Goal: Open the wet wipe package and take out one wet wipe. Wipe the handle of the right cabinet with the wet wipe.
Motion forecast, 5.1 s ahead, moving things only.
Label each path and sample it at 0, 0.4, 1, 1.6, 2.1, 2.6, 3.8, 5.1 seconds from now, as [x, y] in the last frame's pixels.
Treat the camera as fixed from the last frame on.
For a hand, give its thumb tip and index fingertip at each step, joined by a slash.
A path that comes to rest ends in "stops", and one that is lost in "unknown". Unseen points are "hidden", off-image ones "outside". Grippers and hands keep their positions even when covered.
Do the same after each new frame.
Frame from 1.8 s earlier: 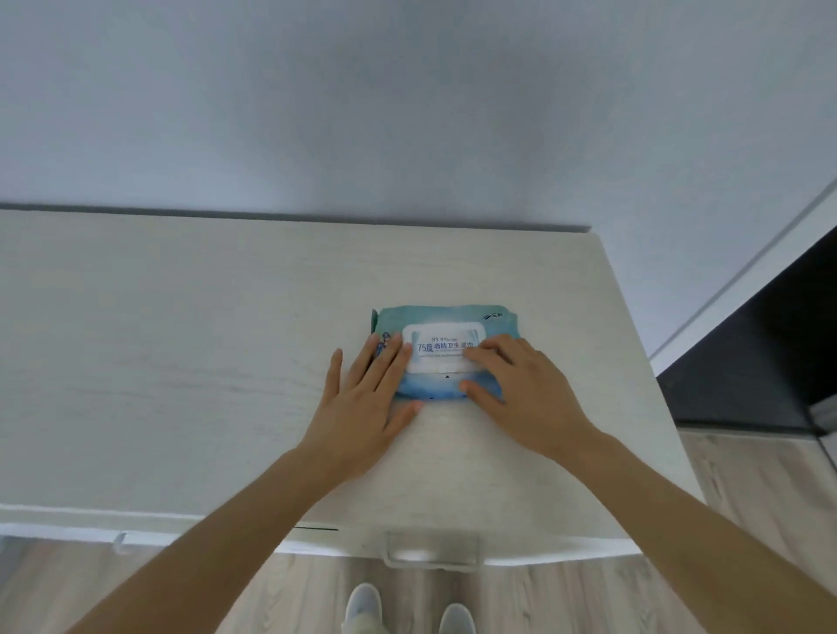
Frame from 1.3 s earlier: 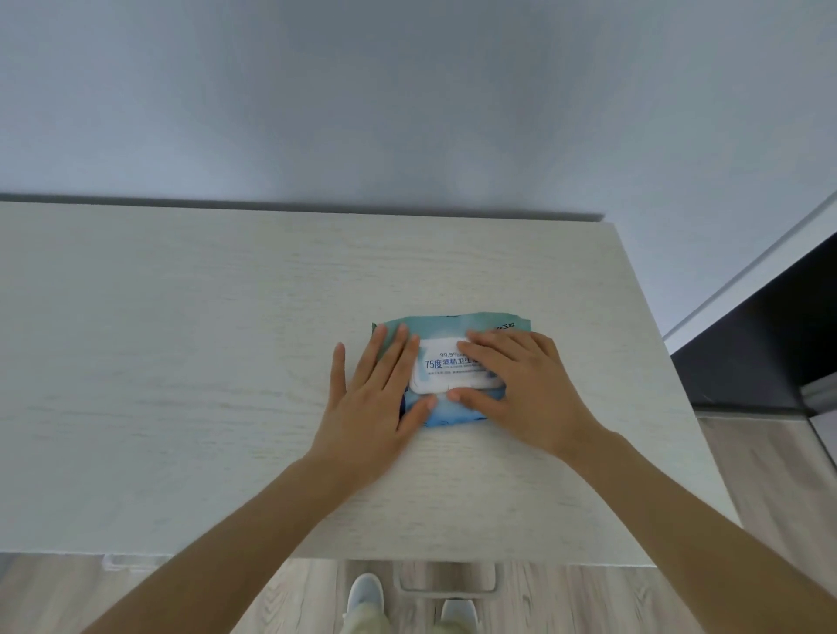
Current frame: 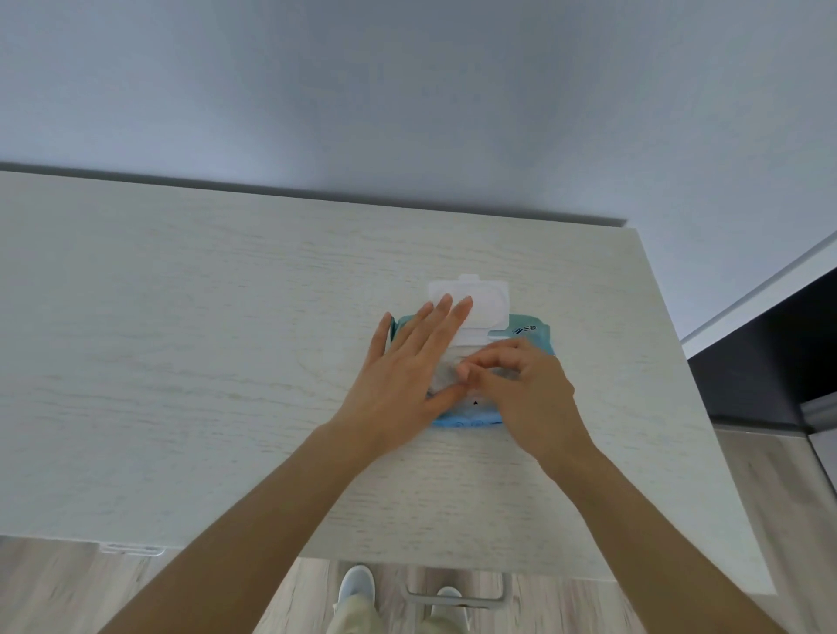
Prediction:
white wet wipe: hidden hidden hidden [486, 351] [484, 349] [483, 350] [517, 364] [525, 460]
left hand: [480, 378]/[465, 297] [469, 384]/[456, 314] [433, 363]/[449, 319] [457, 382]/[450, 321] [459, 382]/[451, 321] [458, 381]/[447, 320] [477, 402]/[477, 343] [492, 446]/[484, 442]
right hand: [456, 358]/[458, 368] [473, 343]/[462, 337] [465, 366]/[465, 356] [502, 331]/[493, 341] [501, 326]/[490, 325] [498, 327]/[489, 325] [507, 383]/[510, 368] [553, 435]/[563, 425]

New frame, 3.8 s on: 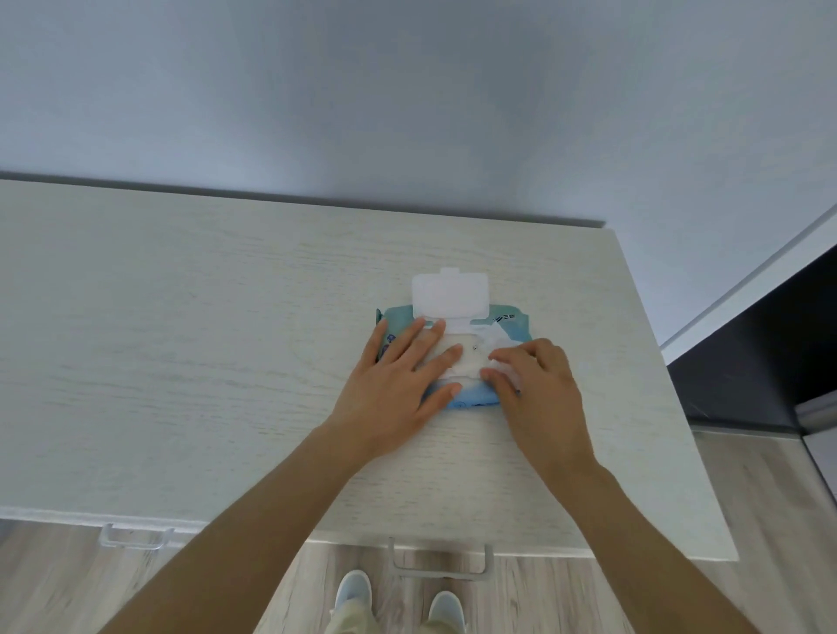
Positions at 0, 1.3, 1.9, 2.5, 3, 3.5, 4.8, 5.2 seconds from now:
white wet wipe: [498, 350] [501, 434] [474, 456] [478, 463] [464, 462] [468, 462] [467, 461] [443, 461]
left hand: [459, 384]/[461, 332] [472, 422]/[465, 420] [440, 476]/[445, 456] [455, 443]/[446, 425] [449, 487]/[446, 448] [452, 467]/[458, 427] [459, 447]/[452, 435] [415, 469]/[414, 453]
right hand: [488, 369]/[492, 355] [526, 409]/[535, 399] [475, 476]/[508, 437] [504, 434]/[507, 433] [469, 456]/[482, 422] [471, 475]/[477, 437] [465, 446]/[484, 442] [460, 477]/[465, 453]

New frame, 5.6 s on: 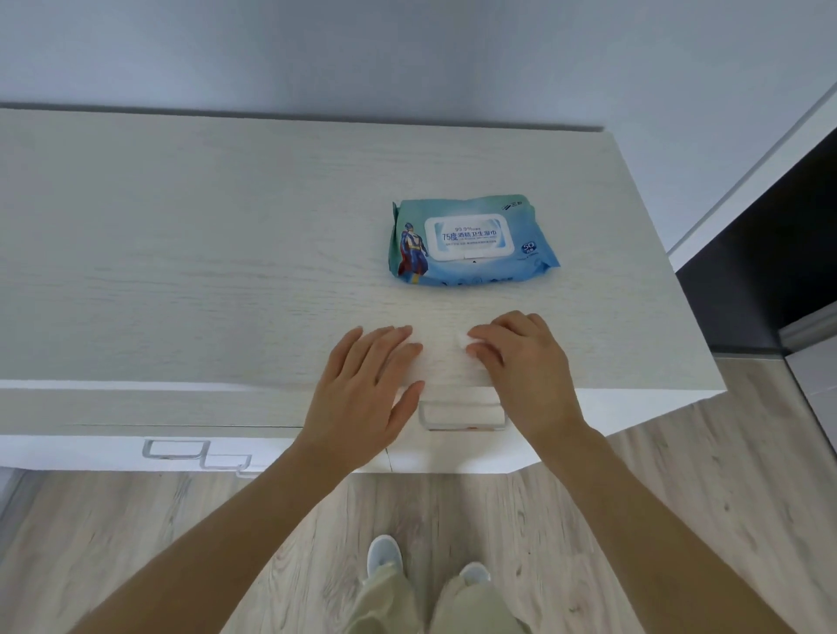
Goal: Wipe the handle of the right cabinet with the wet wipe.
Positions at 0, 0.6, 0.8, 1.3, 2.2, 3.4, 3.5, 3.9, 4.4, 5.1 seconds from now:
white wet wipe: [467, 344] [563, 435] [557, 438] [523, 431] [509, 433] [498, 434] [495, 432] [493, 430] [490, 431] [480, 430]
left hand: [413, 371]/[408, 344] [416, 413]/[405, 362] [428, 400]/[404, 361] [452, 393]/[400, 357] [443, 401]/[396, 383] stops
right hand: [474, 345]/[472, 333] [531, 407]/[527, 391] [529, 409]/[525, 391] [521, 424]/[525, 429] [511, 433]/[522, 426] [497, 431]/[514, 435] [496, 430]/[514, 432] [495, 430]/[505, 427] [491, 431]/[498, 423] [477, 430]/[482, 421]

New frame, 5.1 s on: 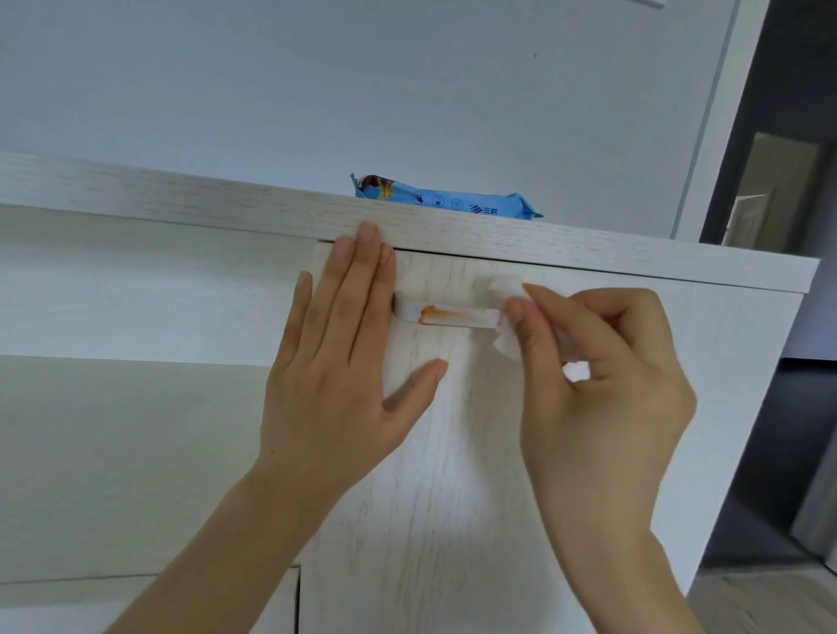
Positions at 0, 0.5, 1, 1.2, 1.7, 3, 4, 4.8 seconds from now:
white wet wipe: [517, 316] [492, 322] [537, 316] [485, 325] [484, 320] [438, 320] [445, 309] [457, 307]
left hand: [434, 337]/[366, 241] [415, 352]/[366, 261] [399, 360]/[357, 267] [399, 360]/[359, 268] [399, 361]/[359, 267] [386, 372]/[360, 275] stops
right hand: [512, 310]/[516, 287] [511, 315]/[518, 283] [538, 313]/[547, 283] [496, 319]/[505, 286] [492, 311]/[501, 281] [452, 310]/[458, 284] [438, 296]/[439, 276] [445, 290]/[438, 281]

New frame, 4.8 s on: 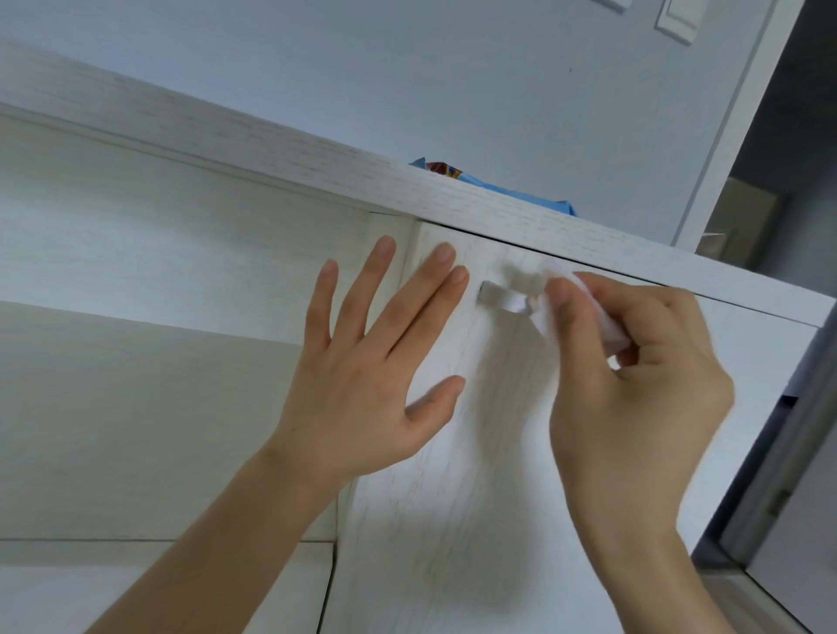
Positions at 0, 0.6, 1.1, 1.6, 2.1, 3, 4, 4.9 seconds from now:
white wet wipe: [566, 303] [544, 310] [513, 316] [645, 343] [645, 350] [321, 415] outside outside
left hand: [452, 363]/[448, 260] [450, 360]/[447, 261] [448, 358]/[446, 264] [451, 358]/[440, 264] [447, 355]/[436, 263] [204, 453]/[176, 378] outside outside
right hand: [555, 286]/[549, 276] [528, 285]/[515, 282] [504, 298]/[505, 286] [653, 312]/[653, 302] [664, 329]/[654, 311] [300, 399]/[285, 383] outside outside

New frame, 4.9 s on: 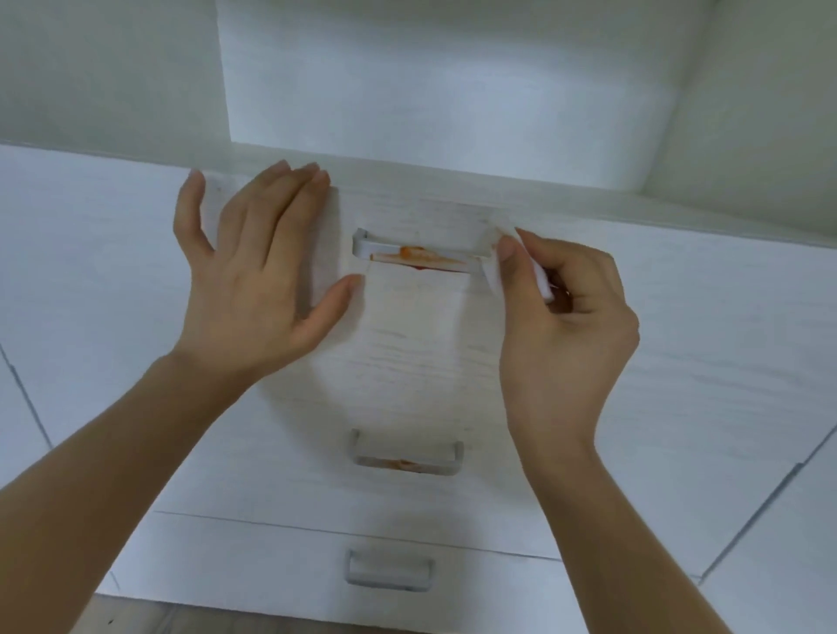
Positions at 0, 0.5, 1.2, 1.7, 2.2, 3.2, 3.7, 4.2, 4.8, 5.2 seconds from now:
white wet wipe: [510, 261] [522, 266] [505, 280] [455, 288] [440, 257] [421, 268] [399, 263] [397, 265] [384, 263] [380, 263]
left hand: [351, 255]/[302, 170] [363, 259]/[311, 173] [372, 260]/[326, 172] [376, 285]/[331, 180] [377, 293]/[318, 163] [358, 306]/[309, 153] [338, 313]/[302, 156] [339, 320]/[302, 164] [333, 334]/[287, 164] [333, 339]/[289, 168]
right hand: [513, 244]/[515, 236] [530, 239]/[528, 227] [516, 266]/[506, 239] [458, 269]/[467, 238] [442, 258]/[449, 230] [425, 257]/[434, 224] [403, 257]/[409, 228] [391, 254]/[400, 225] [375, 251]/[380, 223] [369, 248]/[376, 229]

